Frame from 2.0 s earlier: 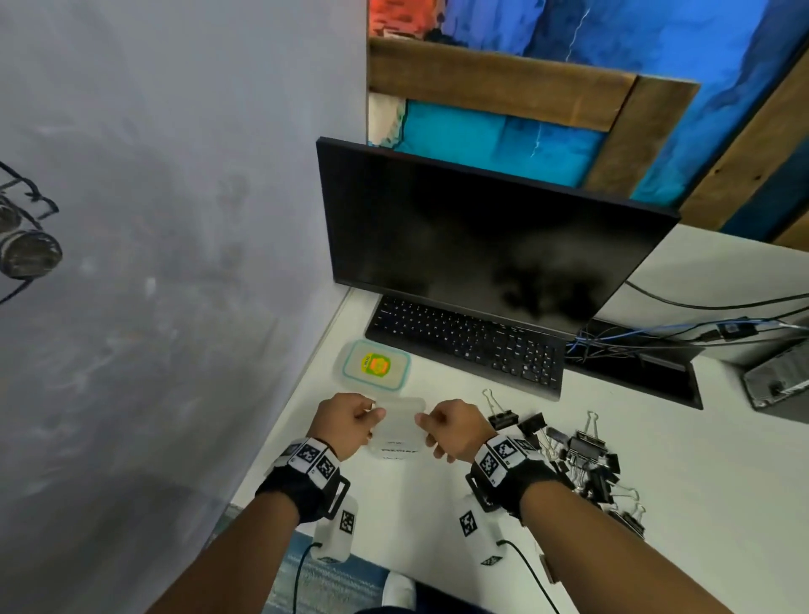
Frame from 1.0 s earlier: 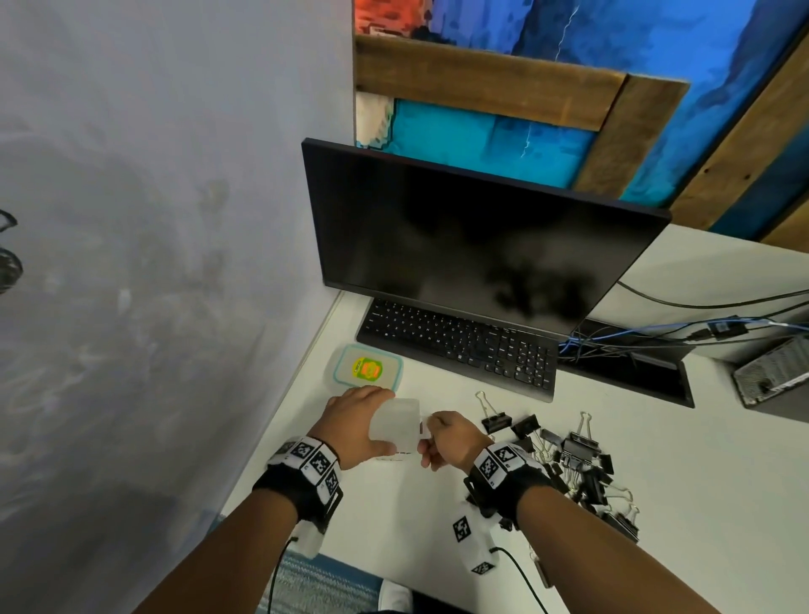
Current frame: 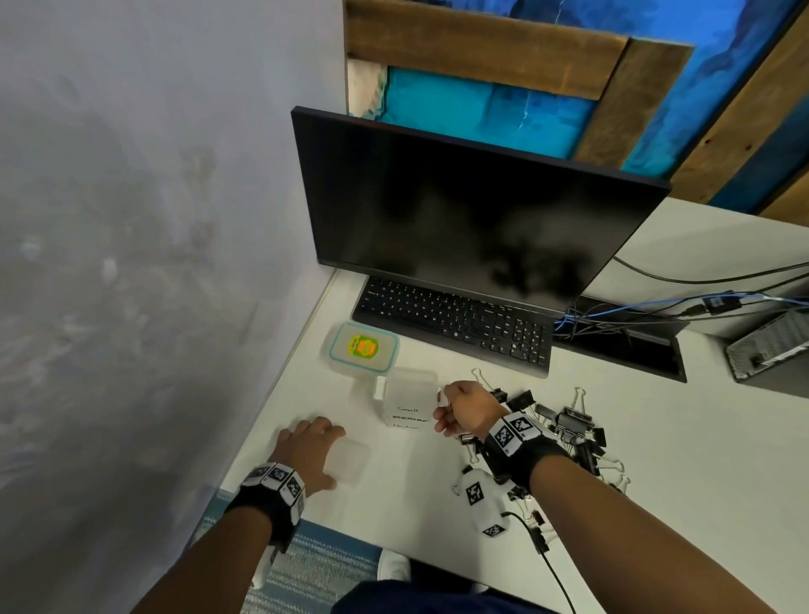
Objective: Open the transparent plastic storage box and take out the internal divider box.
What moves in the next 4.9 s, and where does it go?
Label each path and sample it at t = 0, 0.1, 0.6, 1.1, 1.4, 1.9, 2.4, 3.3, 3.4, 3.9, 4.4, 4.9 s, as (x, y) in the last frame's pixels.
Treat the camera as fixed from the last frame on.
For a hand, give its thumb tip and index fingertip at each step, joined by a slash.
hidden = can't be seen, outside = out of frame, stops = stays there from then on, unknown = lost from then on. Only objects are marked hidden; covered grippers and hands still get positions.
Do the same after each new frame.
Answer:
clear divider box labeled Small: (411, 395) (409, 394) (414, 394) (403, 396) (406, 396) (406, 403) (403, 402) (407, 405) (411, 408) (387, 467) stops
left hand: (337, 479)/(344, 427) (328, 478)/(335, 420) (402, 420)/(415, 357) (375, 405)/(388, 391) (378, 407)/(387, 383) (366, 397)/(376, 397) (371, 412)/(378, 397) (385, 431)/(394, 369) (394, 431)/(402, 378) (375, 492)/(386, 440) (365, 440)/(368, 410) (409, 435)/(410, 383)
right hand: (447, 390)/(439, 404) (444, 390)/(436, 403) (424, 426)/(433, 381) (425, 419)/(425, 396) (430, 416)/(429, 392) (436, 406)/(431, 400) (433, 408)/(431, 404) (419, 445)/(426, 376) (418, 436)/(420, 386) (427, 458)/(420, 390) (423, 432)/(428, 382) (439, 427)/(435, 411)

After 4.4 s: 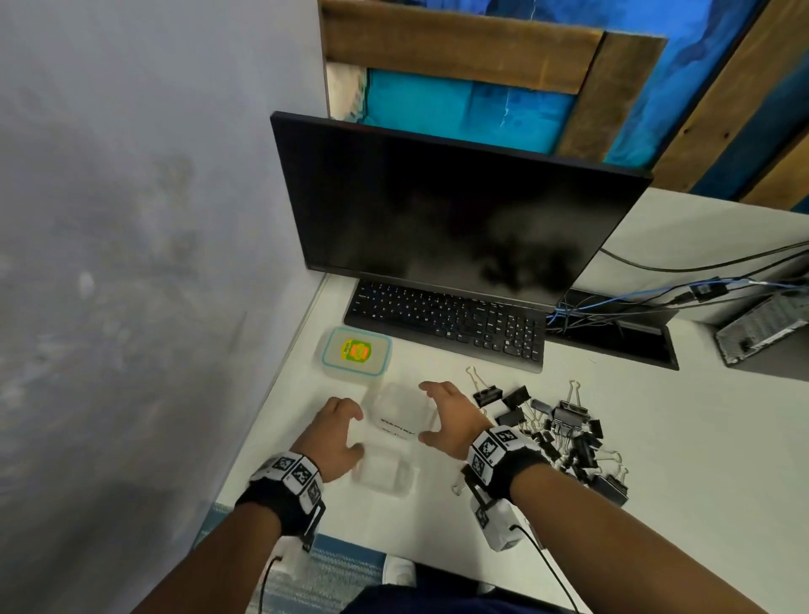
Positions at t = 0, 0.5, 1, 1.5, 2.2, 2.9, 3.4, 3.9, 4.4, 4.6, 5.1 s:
clear stackable box tier: (402, 408) (410, 416) (405, 418) (407, 422) (381, 406) (394, 422) stops
clear stackable box base: (399, 422) (410, 431) (408, 438) (412, 439) (427, 425) (418, 390) (409, 388) (399, 388) stops
left hand: (362, 445)/(363, 415) (405, 437)/(404, 385) (396, 439)/(399, 396) (394, 442)/(403, 401) (370, 428)/(377, 383) (378, 439)/(389, 392) (378, 424)/(386, 407) (314, 342)/(314, 337) (319, 350)/(323, 363) (324, 352)/(326, 360) (339, 363)/(312, 366)
right hand: (419, 434)/(422, 383) (436, 428)/(431, 412) (431, 428)/(431, 428) (440, 430)/(432, 437) (458, 438)/(447, 425) (448, 402)/(443, 383) (442, 398)/(435, 384) (410, 354)/(411, 353) (382, 362)/(388, 361) (381, 364)/(390, 360) (374, 339)/(381, 347)

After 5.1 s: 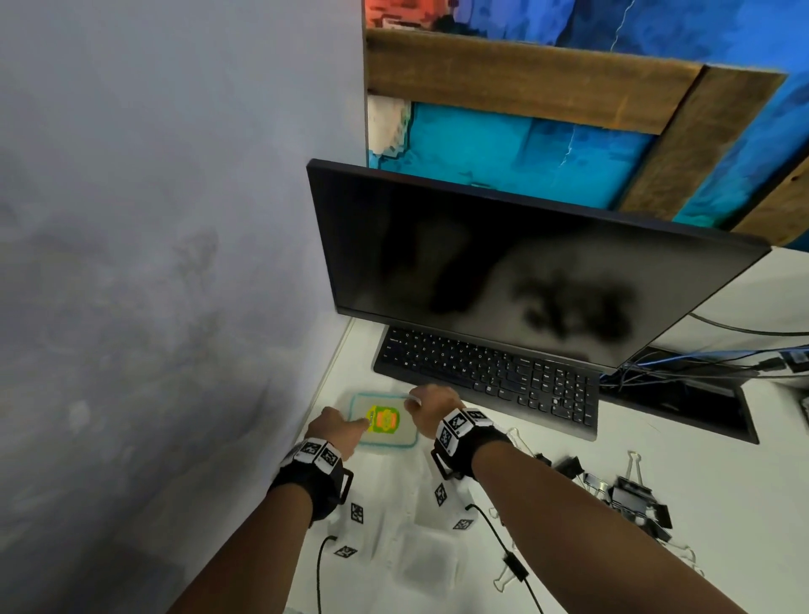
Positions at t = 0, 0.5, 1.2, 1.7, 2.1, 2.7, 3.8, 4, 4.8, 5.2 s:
teal-rimmed lid with yellow sticker: (383, 419) (383, 422) (381, 414) (377, 423) (346, 448) (344, 451) stops
translucent yellowish storage box: (383, 432) (382, 430) (381, 423) (373, 414) (359, 402) (382, 396) (395, 401) (416, 408) (443, 419) (440, 417)
left hand: (368, 421)/(338, 418) (374, 425)/(359, 422) (368, 412)/(347, 420) (359, 423)/(362, 418) (326, 442)/(328, 445) (333, 469)/(309, 460) (386, 432)/(408, 415) (404, 436)/(427, 416) (421, 442)/(429, 424) (413, 536)/(376, 545)
right hand: (408, 396)/(415, 403) (393, 409)/(410, 422) (399, 405)/(404, 391) (425, 432)/(406, 426) (425, 423)/(386, 410) (436, 411)/(414, 387) (458, 468)/(455, 455) (459, 475)/(455, 456) (462, 507)/(469, 491) (463, 576)/(482, 586)

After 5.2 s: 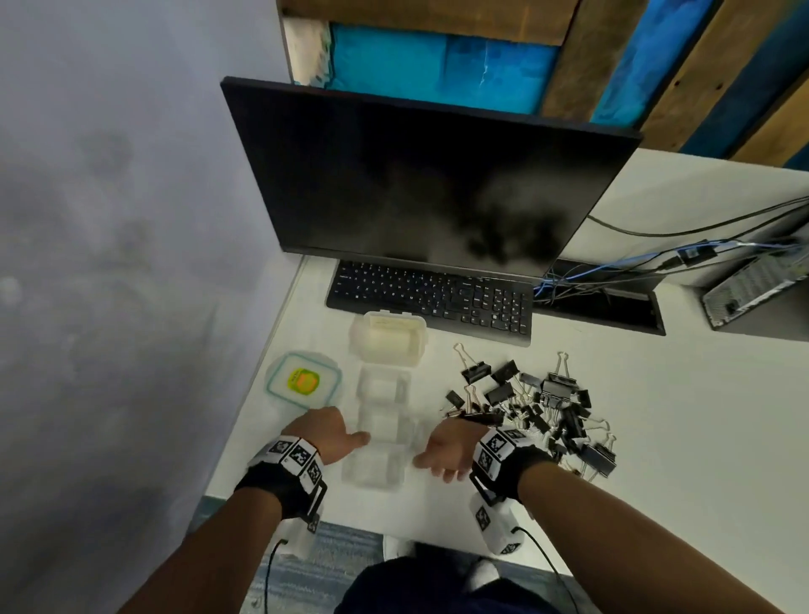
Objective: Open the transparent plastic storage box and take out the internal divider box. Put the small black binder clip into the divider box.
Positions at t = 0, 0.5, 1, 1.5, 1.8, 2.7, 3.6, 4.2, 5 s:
clear divider box labeled Small: (375, 465) (407, 481) (508, 506) (570, 517) (591, 504) (629, 497) (618, 493) stops
left hand: (368, 435)/(336, 446) (392, 461)/(374, 491) (481, 482)/(467, 486) (534, 510)/(531, 496) (559, 491)/(559, 483) (564, 451)/(564, 444) (548, 435)/(551, 435) (563, 460)/(571, 449) (564, 473)/(560, 463)
right hand: (413, 460)/(431, 467) (429, 460)/(447, 479) (537, 496)/(530, 492) (612, 539)/(590, 514) (602, 537)/(600, 481) (644, 530)/(639, 476) (630, 525)/(626, 472) stops

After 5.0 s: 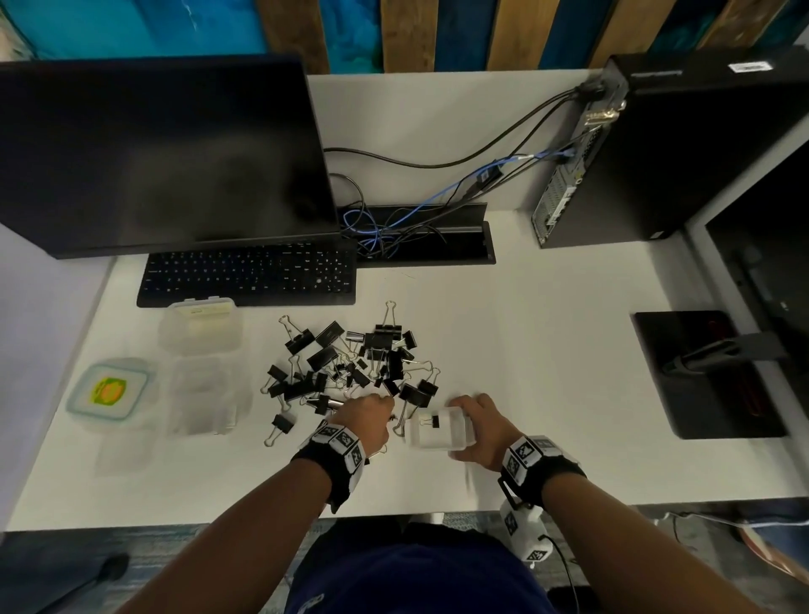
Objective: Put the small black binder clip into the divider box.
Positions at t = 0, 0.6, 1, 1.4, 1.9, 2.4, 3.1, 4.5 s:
small black binder clip: hidden hidden hidden hidden hidden (406, 412) (419, 435) (419, 435)
left hand: (380, 421)/(382, 411) (418, 417)/(427, 403) (324, 415)/(328, 416) (342, 451)/(353, 424) (348, 437)/(347, 432) (398, 410)/(410, 399) (337, 391)/(342, 397) (352, 378)/(349, 370)

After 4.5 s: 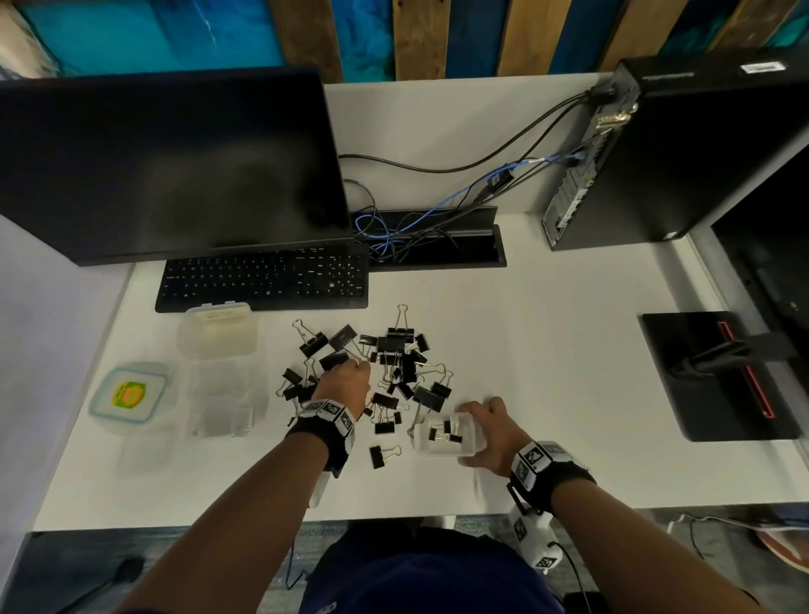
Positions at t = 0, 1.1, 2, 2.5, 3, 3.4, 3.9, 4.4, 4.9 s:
small black binder clip: hidden (443, 416) (462, 441) stops
left hand: (366, 381)/(362, 373) (445, 416)/(445, 409) (310, 391)/(316, 382) (310, 392)/(309, 382) (313, 394)/(312, 381) (316, 395)/(315, 391) (312, 397)/(313, 398) (315, 399)/(315, 394) (319, 396)/(315, 392)

